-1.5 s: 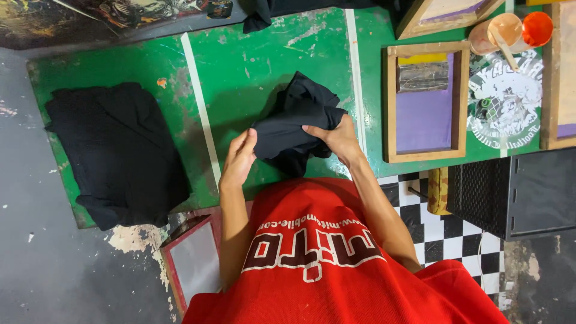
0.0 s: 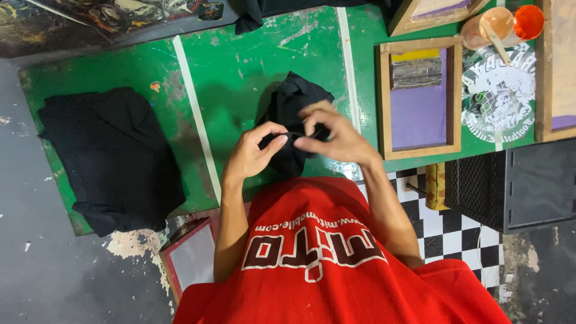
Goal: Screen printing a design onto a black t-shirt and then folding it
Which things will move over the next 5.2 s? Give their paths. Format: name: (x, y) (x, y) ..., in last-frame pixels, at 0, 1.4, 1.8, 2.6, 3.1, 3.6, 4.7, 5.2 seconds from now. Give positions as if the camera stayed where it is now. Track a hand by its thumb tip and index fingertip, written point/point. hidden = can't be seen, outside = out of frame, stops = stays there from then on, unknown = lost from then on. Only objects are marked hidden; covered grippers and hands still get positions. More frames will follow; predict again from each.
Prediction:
black t-shirt: (292, 117) (303, 128) (300, 133) (277, 140) (299, 148) (300, 132) (297, 131) (301, 127)
left hand: (286, 139)/(291, 132) (283, 159)/(281, 160) (307, 159)/(308, 144) (212, 111)/(228, 90) (294, 139)/(293, 123) (303, 148)/(306, 138) (278, 134)/(281, 131) (287, 138)/(286, 130)
right hand: (299, 142)/(305, 132) (324, 126)/(326, 116) (317, 151)/(324, 116) (302, 143)/(296, 140) (305, 135)/(302, 134) (318, 139)/(319, 146) (321, 135)/(327, 127) (318, 142)/(336, 136)

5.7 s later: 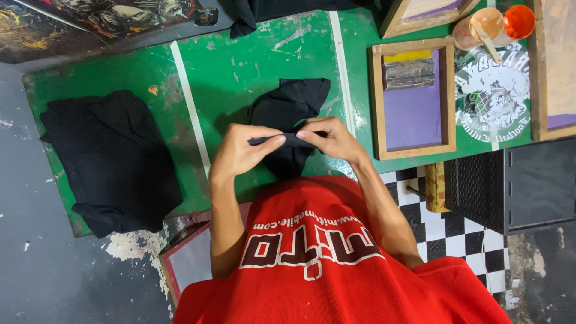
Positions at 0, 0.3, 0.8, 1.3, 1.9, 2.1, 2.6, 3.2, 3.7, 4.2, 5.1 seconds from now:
black t-shirt: (288, 121) (286, 121) (284, 123) (285, 122) (279, 118) (277, 125) (279, 148) (294, 160) (303, 154) (300, 152) (298, 153)
left hand: (280, 141)/(283, 137) (277, 148)/(279, 130) (268, 143)/(273, 136) (277, 144)/(281, 135) (298, 147)/(299, 130) (299, 160)/(302, 145) (297, 190)/(298, 169) (302, 195)/(303, 187) (301, 198)/(300, 178) (301, 201)/(300, 178) (298, 195)/(300, 182)
right hand: (297, 135)/(301, 145) (298, 137)/(299, 138) (309, 133)/(309, 135) (309, 131)/(308, 131) (304, 133)/(310, 127) (305, 155)/(308, 150) (302, 185)/(303, 187) (308, 191)/(308, 192) stops

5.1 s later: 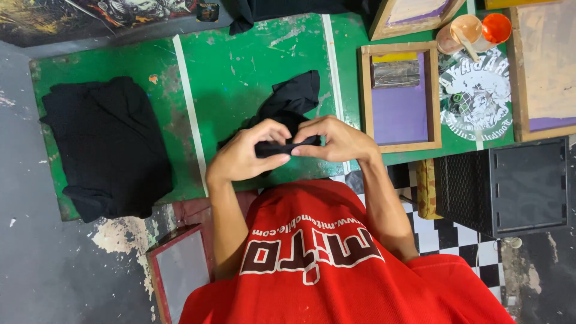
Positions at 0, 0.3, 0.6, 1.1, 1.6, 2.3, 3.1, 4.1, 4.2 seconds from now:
black t-shirt: (284, 112) (286, 124) (284, 125) (275, 119) (278, 127) (277, 130) (285, 128) (294, 108) (289, 110)
left hand: (282, 156)/(285, 142) (264, 158)/(264, 163) (268, 178)/(269, 180) (265, 163)/(252, 173) (257, 163)/(247, 170) (260, 160)/(264, 159) (260, 155)/(246, 162) (243, 122)/(213, 125) (248, 119)/(218, 121)
right hand: (293, 151)/(295, 153) (329, 130)/(328, 130) (345, 102)/(347, 101) (276, 154)/(273, 133) (308, 112)/(308, 87) (281, 158)/(275, 156) (319, 110)/(321, 123) (393, 41)/(392, 52) (372, 51)/(374, 54)

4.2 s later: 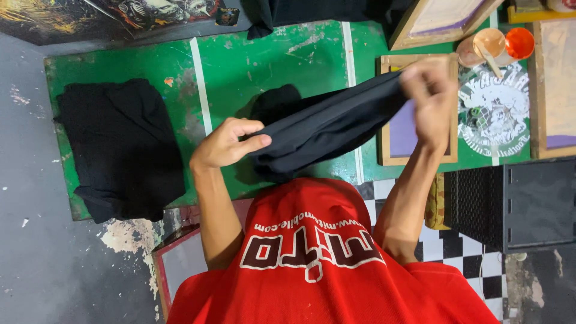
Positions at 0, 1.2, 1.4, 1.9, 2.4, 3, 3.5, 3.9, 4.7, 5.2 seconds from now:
black t-shirt: (315, 128) (279, 133) (281, 131) (282, 135) (290, 124) (271, 98) (278, 99) (282, 100) (270, 98) (273, 95)
left hand: (272, 136)/(242, 137) (287, 146)/(286, 125) (285, 137)/(287, 114) (287, 131)/(289, 104) (278, 151)/(275, 137) (268, 165)/(256, 145) (300, 132)/(302, 115) (245, 87)/(250, 95) (327, 104)/(324, 101) (317, 107)/(314, 106)
right hand: (404, 72)/(406, 75) (291, 136)/(284, 109) (300, 132)/(288, 105) (302, 125)/(306, 125) (347, 77)/(347, 69) (343, 98)/(350, 83) (360, 105)/(371, 91) (367, 97)/(371, 84) (332, 99)/(330, 97) (331, 104)/(331, 101)

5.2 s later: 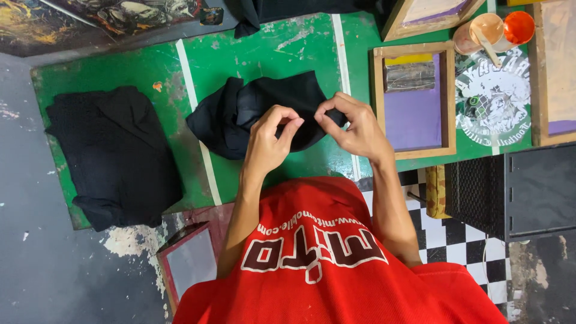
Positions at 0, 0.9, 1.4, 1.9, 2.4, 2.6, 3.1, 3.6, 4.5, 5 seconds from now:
black t-shirt: (256, 110) (258, 108) (256, 105) (257, 107) (254, 109) (250, 107) (256, 108) (266, 109) (289, 120) (294, 123)
left hand: (303, 119)/(299, 118) (313, 132)/(314, 117) (312, 123)/(310, 118) (297, 130)/(297, 125) (295, 129)/(297, 125) (289, 128)/(290, 122) (285, 130)/(290, 127) (277, 125)/(281, 127) (276, 125)/(280, 118) (283, 119)/(280, 109)
right hand: (317, 116)/(316, 114) (322, 125)/(319, 118) (315, 116)/(314, 109) (342, 89)/(345, 85) (305, 135)/(299, 114) (298, 128)/(297, 127) (300, 124)/(296, 120) (317, 103)/(314, 110) (309, 103)/(306, 109) (314, 97)/(312, 98)

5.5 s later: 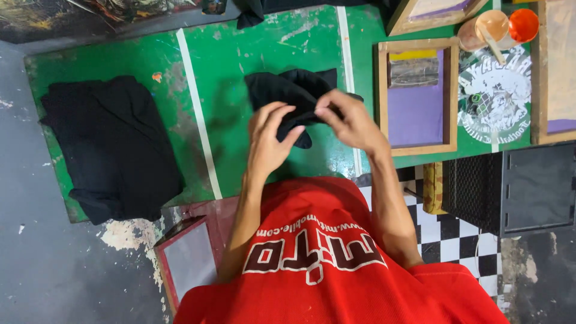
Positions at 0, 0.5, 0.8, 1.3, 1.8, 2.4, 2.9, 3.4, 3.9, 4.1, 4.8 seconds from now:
black t-shirt: (293, 99) (291, 109) (298, 113) (288, 125) (300, 115) (299, 110) (297, 114) (304, 108) (295, 112) (300, 109) (304, 115)
left hand: (299, 125)/(290, 107) (297, 129)/(297, 126) (292, 128)/(295, 128) (279, 134)/(277, 134) (277, 124)/(280, 123) (261, 102)/(270, 94) (257, 118)/(252, 101) (298, 126)/(286, 111) (269, 115)/(256, 98) (256, 117)/(254, 110) (263, 130)/(268, 123)
right hand: (318, 108)/(318, 105) (319, 117)/(318, 115) (342, 117)/(341, 115) (298, 138)/(297, 140) (302, 135)/(301, 126) (315, 96)/(299, 103) (324, 91)/(318, 102) (298, 128)/(309, 129) (303, 111)/(308, 108) (319, 108)/(324, 98) (354, 118)/(349, 113)

